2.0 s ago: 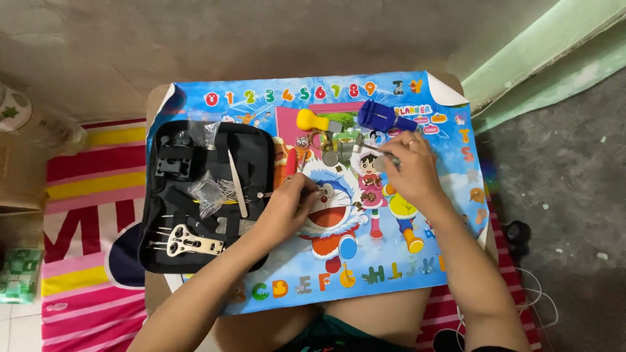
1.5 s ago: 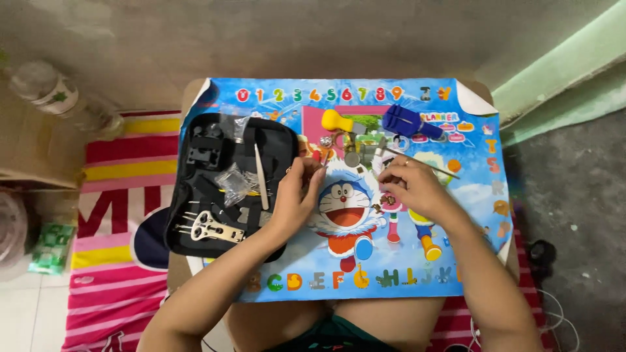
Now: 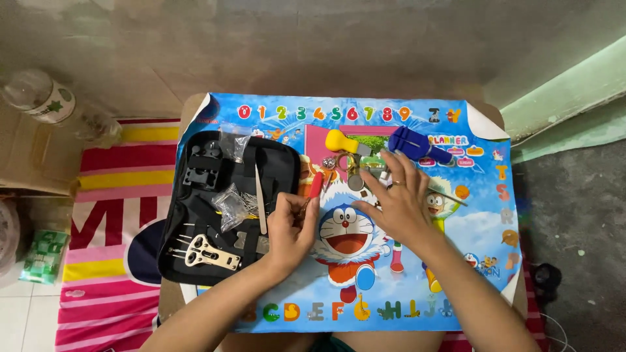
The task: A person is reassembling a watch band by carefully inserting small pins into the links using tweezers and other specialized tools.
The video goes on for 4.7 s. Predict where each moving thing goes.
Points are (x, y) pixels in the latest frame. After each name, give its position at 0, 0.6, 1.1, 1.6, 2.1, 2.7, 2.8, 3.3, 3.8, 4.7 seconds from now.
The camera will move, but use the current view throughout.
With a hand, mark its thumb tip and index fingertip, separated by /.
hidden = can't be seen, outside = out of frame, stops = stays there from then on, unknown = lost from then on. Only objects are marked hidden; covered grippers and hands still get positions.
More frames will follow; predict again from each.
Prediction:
thin metal watch band section: hidden (315, 204) (325, 213) (328, 216) (346, 226) (341, 222) (340, 225) (341, 229) (342, 233) (345, 235)
left hand: (318, 203)/(310, 208) (325, 205)/(316, 207) (332, 214)/(330, 212) (331, 219)/(337, 212) (341, 226)/(343, 218) (341, 229)/(345, 223) (338, 229)/(344, 224) (340, 234)/(343, 228) (342, 237)/(342, 232) (341, 239)/(340, 235)
right hand: (353, 197)/(361, 172) (383, 200)/(381, 199) (376, 209)/(380, 208) (368, 226)/(372, 226) (357, 234)/(355, 236) (360, 225)/(352, 221) (357, 227)/(351, 223) (356, 226)/(350, 227) (386, 205)/(382, 204) (362, 224)/(351, 227)

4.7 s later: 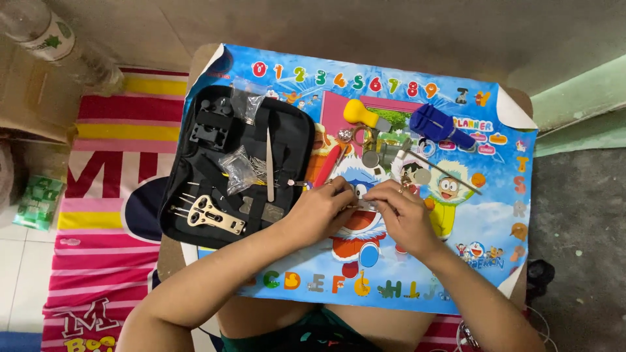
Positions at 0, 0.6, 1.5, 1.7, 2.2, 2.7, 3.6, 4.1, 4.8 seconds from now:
right hand: (375, 198)/(363, 199) (368, 201)/(360, 202) (366, 202)/(357, 204) (366, 203)/(356, 205) (364, 203)/(355, 204) (365, 205)/(356, 205) (362, 206)/(351, 204) (358, 206)/(352, 205) (437, 171)/(433, 161)

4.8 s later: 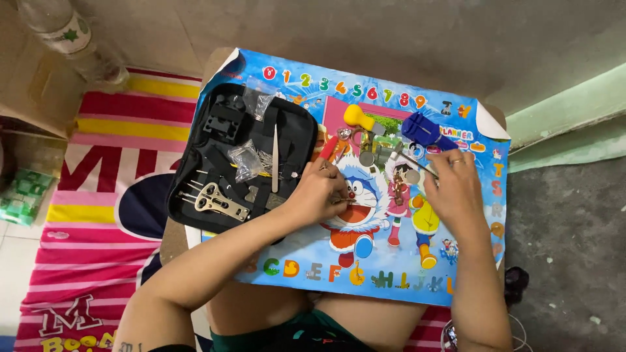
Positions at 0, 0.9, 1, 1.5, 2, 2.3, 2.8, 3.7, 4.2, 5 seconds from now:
small metal hammer: (429, 172) (393, 196) (386, 196) (394, 196) (391, 198) (429, 179) (427, 160) (425, 166) stops
thin metal watch band section: (345, 199) (348, 202) (347, 201) (346, 203) (346, 203) (346, 199) hidden hidden (349, 179) (353, 180)
left hand: (344, 202)/(342, 199) (343, 203)/(341, 200) (344, 204)/(341, 201) (343, 205)/(342, 200) (343, 205)/(343, 200) (345, 203)/(343, 200) (354, 182)/(350, 177) (327, 158)/(325, 157) (349, 185)/(347, 179) (352, 182)/(353, 180)
right hand: (428, 171)/(425, 162) (390, 200)/(381, 198) (390, 199)/(381, 197) (390, 198)/(381, 196) (391, 198)/(380, 196) (409, 179)/(404, 175) (432, 163)/(426, 158) (399, 198)/(394, 177) (396, 197)/(392, 181) (397, 189)/(393, 187)

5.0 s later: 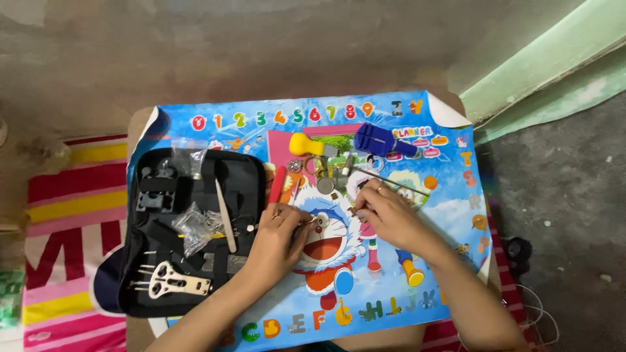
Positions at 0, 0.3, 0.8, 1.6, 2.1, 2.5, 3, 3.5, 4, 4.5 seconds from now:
thin metal watch band section: (310, 221) (310, 223) (309, 227) (322, 233) (316, 238) (317, 233) (297, 215) (294, 201) (294, 198) (299, 215)
silver pin punch: hidden hidden hidden (342, 238) (338, 241) (343, 248) (369, 203) (359, 203) (350, 203) (342, 202)
left hand: (310, 224)/(311, 221) (310, 225)/(311, 222) (310, 229)/(311, 226) (327, 238)/(325, 234) (328, 246)/(328, 230) (323, 235)/(323, 226) (292, 209)/(299, 207) (293, 211)/(295, 209) (289, 209)/(292, 208) (305, 217)/(306, 211)
right hand: (364, 211)/(359, 210) (361, 211)/(357, 209) (362, 195)/(357, 191) (338, 231)/(328, 234) (329, 240)/(317, 246) (333, 237)/(323, 233) (354, 195)/(351, 192) (373, 221)/(366, 216) (370, 210)/(364, 206) (332, 199)/(334, 197)

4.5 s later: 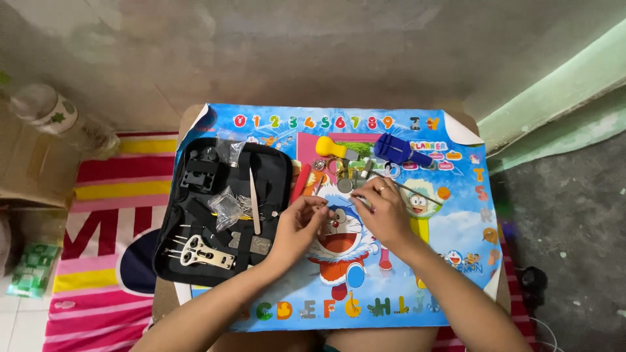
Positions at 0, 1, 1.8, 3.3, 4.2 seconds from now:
thin metal watch band section: (322, 206) (339, 216) (339, 221) (342, 220) (345, 230)
silver pin punch: (361, 200) (358, 220) (361, 233) hidden hidden
left hand: (327, 209)/(328, 204) (336, 220)/(337, 216) (343, 228)/(345, 228) (338, 230)/(349, 225) (339, 231)/(349, 225)
right hand: (353, 197)/(354, 195) (351, 219)/(351, 215) (346, 223)/(346, 219) (349, 222)/(341, 217) (351, 226)/(353, 236)

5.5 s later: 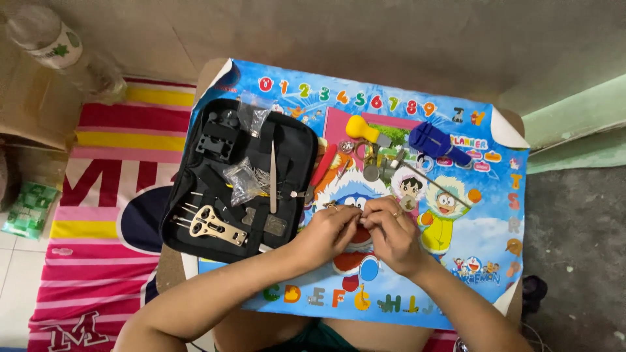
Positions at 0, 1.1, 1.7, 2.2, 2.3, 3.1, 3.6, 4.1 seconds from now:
right hand: (363, 211)/(367, 226) (363, 210)/(365, 224) (364, 210)/(373, 210) (363, 212)/(374, 212) (363, 211)/(374, 212) (364, 211)/(371, 205) (367, 212)/(369, 201) (366, 214)/(365, 202)

